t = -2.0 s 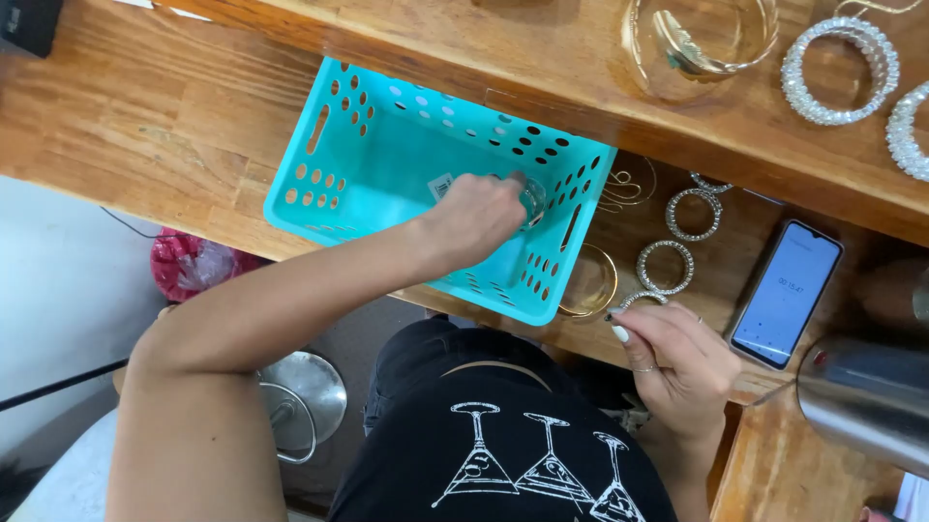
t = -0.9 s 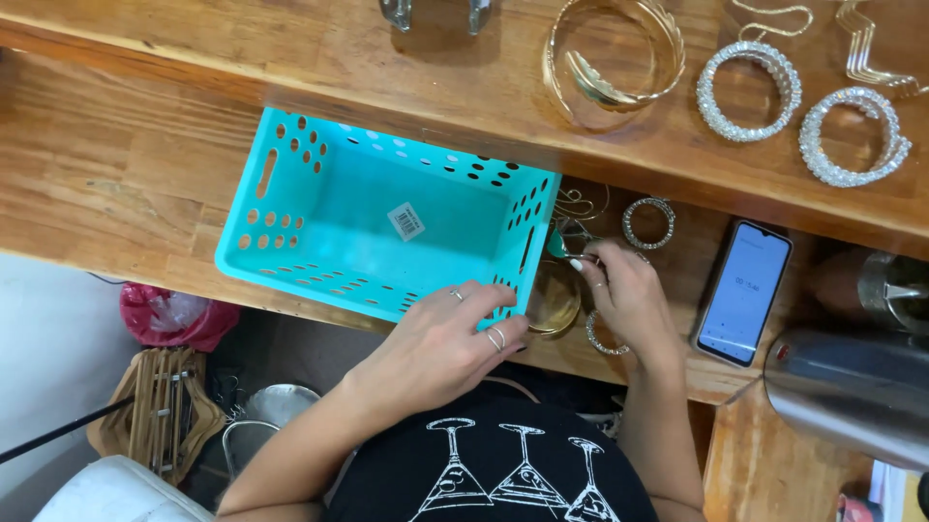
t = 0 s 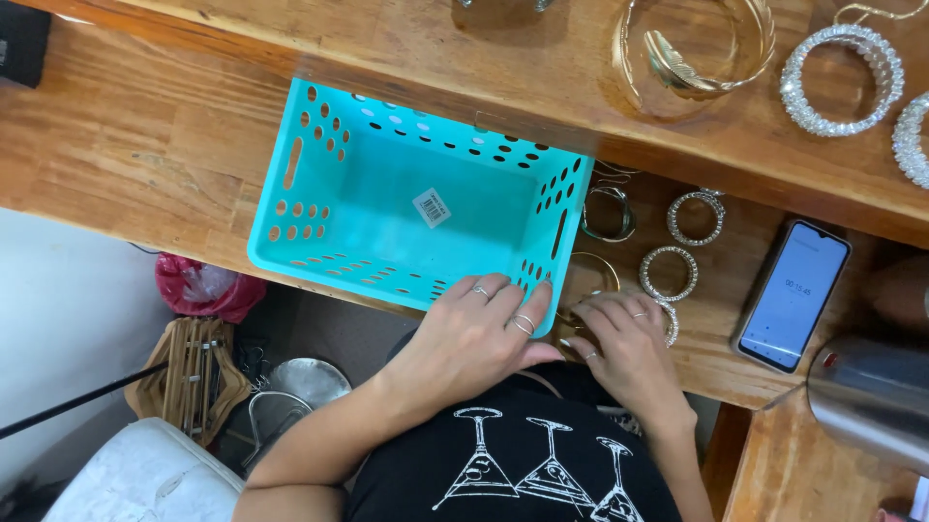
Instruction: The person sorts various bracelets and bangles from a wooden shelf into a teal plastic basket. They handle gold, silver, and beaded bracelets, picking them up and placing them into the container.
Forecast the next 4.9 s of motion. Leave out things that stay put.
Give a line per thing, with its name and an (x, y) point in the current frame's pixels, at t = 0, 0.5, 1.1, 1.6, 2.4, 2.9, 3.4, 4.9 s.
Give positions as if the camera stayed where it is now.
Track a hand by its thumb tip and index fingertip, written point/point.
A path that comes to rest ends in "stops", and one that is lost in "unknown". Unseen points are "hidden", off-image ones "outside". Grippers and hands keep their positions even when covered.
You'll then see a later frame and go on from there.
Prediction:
wide gold cuff: (586, 289) (663, 352) (405, 185) (371, 171) stops
gold leaf bangle: (694, 43) (694, 43) (694, 43) (694, 43) (424, 189) (374, 217) hidden (359, 222)
polished gold cuff: hidden hidden hidden outside outside outside outside (374, 168)
left hand: (563, 351)/(552, 286) (654, 443)/(670, 372) (410, 210)/(379, 211) (455, 234)/(438, 218) (352, 223)/(364, 241) (337, 215)/(346, 228) (402, 226)/(421, 224) (372, 221)/(360, 202)
right hand: (568, 339)/(572, 310) (645, 422)/(651, 409) (614, 367)/(621, 339) (610, 356)/(616, 330) (629, 360)/(630, 349) (693, 277)/(686, 263) outside (603, 338)/(617, 307)

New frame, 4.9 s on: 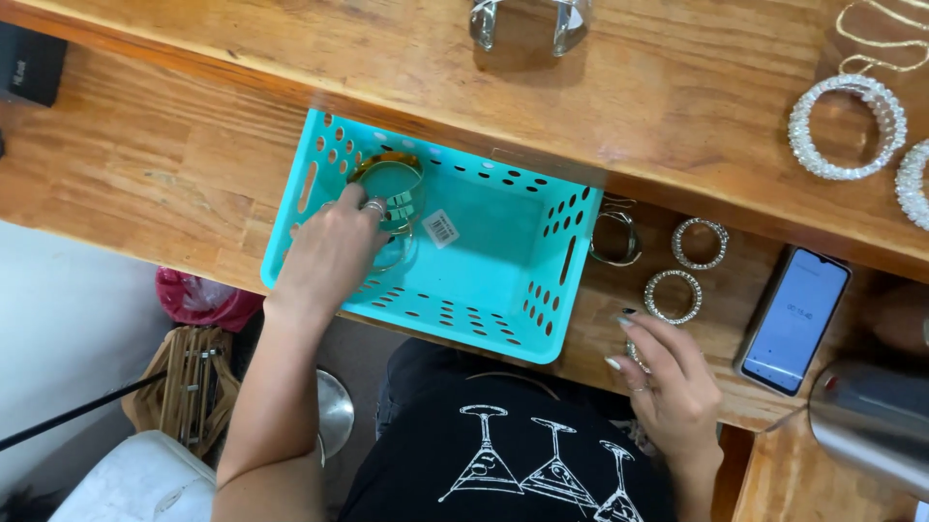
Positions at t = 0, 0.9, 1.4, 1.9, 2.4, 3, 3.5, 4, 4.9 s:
thin gold wire armlet: (618, 204) (638, 198) (612, 325) (361, 203) (373, 234) stops
rhinestone bracelet: (846, 128) (846, 128) (846, 128) (846, 128) (846, 128) (846, 121) (625, 345) (460, 221) (473, 200)
left hand: (385, 237)/(374, 218) (566, 319)/(594, 287) (585, 385)/(600, 361) (379, 252)/(349, 252) (363, 279)/(355, 251) (543, 382)/(544, 373) (598, 394)/(613, 375) (437, 232)/(450, 243) (473, 302)/(495, 269)
right hand: (616, 357)/(629, 327) (648, 199)/(654, 197) (609, 386)/(607, 381) (615, 324)/(615, 309) (634, 330)/(633, 314) (790, 187)/(841, 151) (629, 382)/(636, 378) (648, 308)/(650, 292) (602, 264)/(607, 249)

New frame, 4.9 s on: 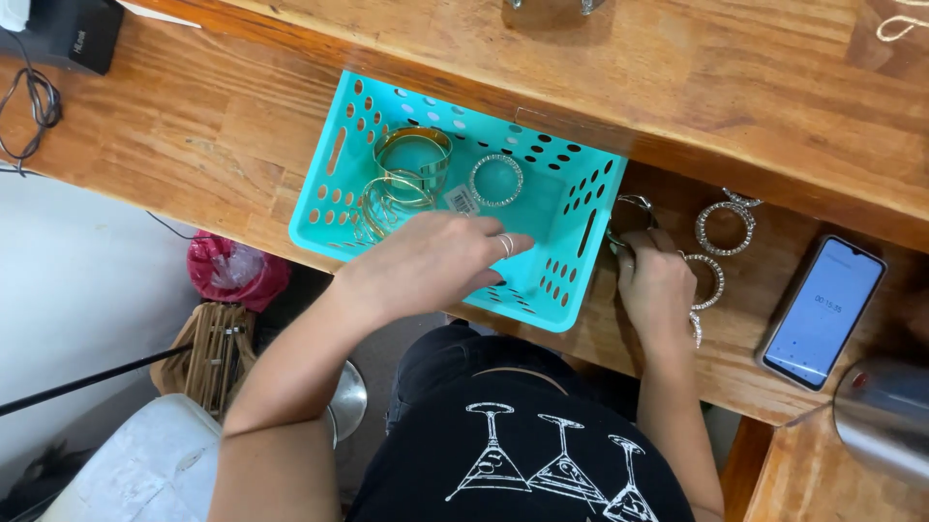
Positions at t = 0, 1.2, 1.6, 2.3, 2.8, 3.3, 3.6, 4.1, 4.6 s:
slim silver bangle: (631, 223) (484, 243) stops
rhinestone bracelet: (698, 281) (698, 281) (698, 281) (703, 283) (500, 208) (530, 191) stops
rhinestone bracelet: (724, 228) (724, 228) (724, 228) (724, 228) (724, 228) (724, 228) (727, 227) (645, 297) (489, 188)
rhinestone bracelet: (682, 329) (682, 329) (682, 329) (682, 329) (682, 329) (682, 329) (682, 329) (682, 329) (663, 334)
left hand: (488, 274)/(510, 243) (448, 250)/(454, 266) (463, 264)/(494, 250) (609, 336)/(634, 282) (449, 212)/(474, 201) (518, 185)/(522, 179) (531, 213)/(539, 209) (597, 353)/(610, 315) (451, 215)/(465, 223)
right hand: (619, 252)/(625, 238) (708, 339)/(713, 336) (719, 333)/(721, 322) (722, 310)/(741, 318) (682, 286)/(698, 270) (740, 283)/(742, 268) (712, 250)/(717, 235) (666, 351)/(658, 336) (661, 336)/(667, 314)

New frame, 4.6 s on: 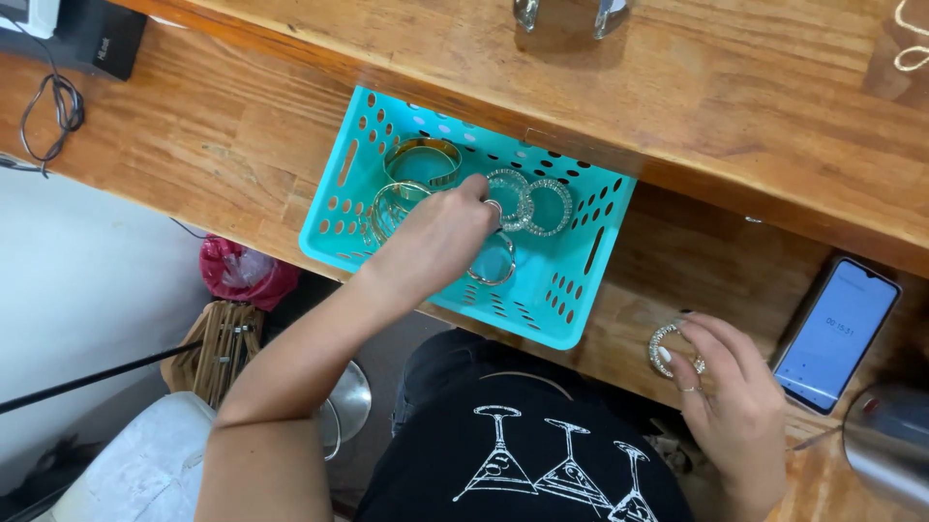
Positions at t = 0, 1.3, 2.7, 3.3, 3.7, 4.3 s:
rhinestone bracelet: hidden hidden hidden hidden outside (610, 315)
rhinestone bracelet: (676, 351) (571, 260) (548, 204) stops
rhinestone bracelet: (753, 218) (753, 218) (637, 347) (545, 209) (548, 200) (556, 201)
left hand: (465, 225)/(479, 234) (527, 291)/(536, 288) (596, 377)/(624, 343) (515, 217)/(518, 226) (528, 216)/(562, 192) (561, 329)/(569, 307)
right hand: (674, 353)/(681, 331) (633, 353)/(642, 327) (642, 393)/(644, 382) (731, 323)/(728, 323) outside (605, 352)/(604, 357)

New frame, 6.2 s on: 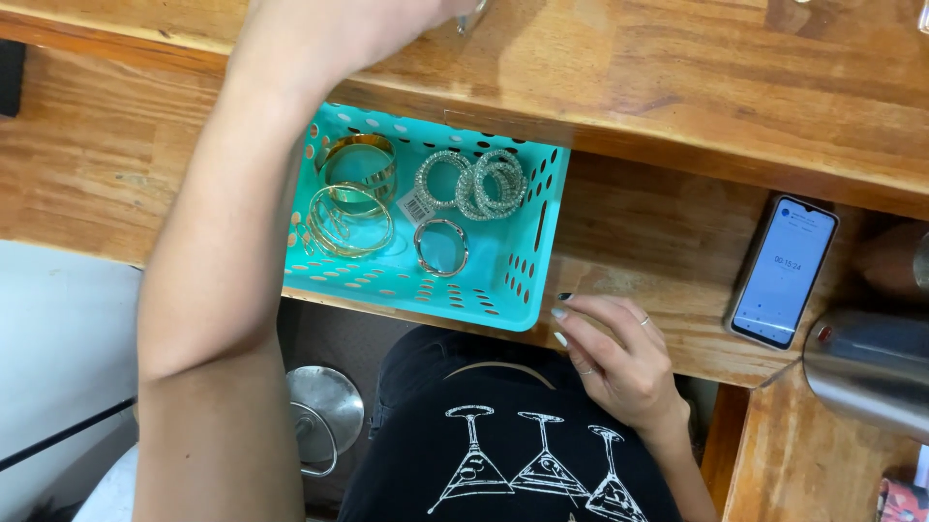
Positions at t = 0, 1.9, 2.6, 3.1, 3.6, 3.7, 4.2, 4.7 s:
rhinestone bracelet: (498, 180) (498, 180) (498, 180) (498, 180) (492, 180) (500, 180) (499, 204) (772, 87)
wavy gold wire armlet: hidden (403, 157) (320, 177) stops
gold chevron cuff: outside outside (515, 284) (396, 238) (338, 230) stops
right hand: (567, 331)/(564, 316) (877, 84)/(921, 76) (553, 353)/(540, 344) (511, 296)/(499, 274) (549, 325)/(534, 304) (549, 331)/(534, 310) (564, 300)/(561, 281) (718, 148)/(721, 131)

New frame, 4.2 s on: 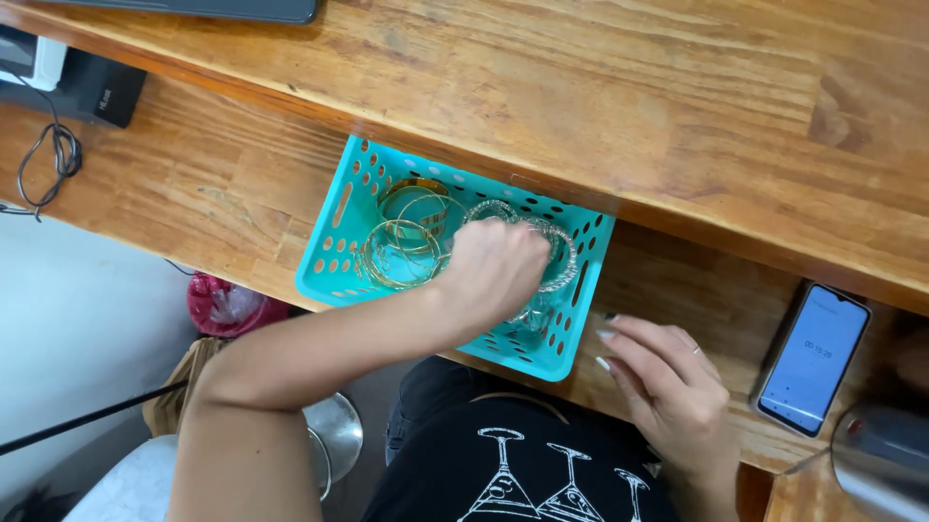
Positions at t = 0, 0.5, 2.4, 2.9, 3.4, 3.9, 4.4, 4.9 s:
rhinestone bracelet: (544, 258) (817, 194) (752, 144) stops
rhinestone bracelet: (491, 222) (491, 222) (491, 222) (488, 218) (501, 226) (631, 347) (628, 268) (623, 265)
rhinestone bracelet: (538, 242) (540, 244) (884, 180) stops
wide silver cuff: (530, 316) (530, 316) (530, 316) (530, 316) (530, 316) (526, 314) (523, 313) (630, 365)
left hand: (517, 250)/(519, 272) (562, 244)/(537, 248) (554, 313)/(572, 310) (480, 237)/(483, 247) (476, 241)/(483, 246) (560, 335)/(578, 290) (519, 313)/(518, 263) (606, 398)/(623, 344)
right hand: (605, 358)/(604, 340) (766, 239)/(769, 224) (642, 372)/(656, 305) unknown

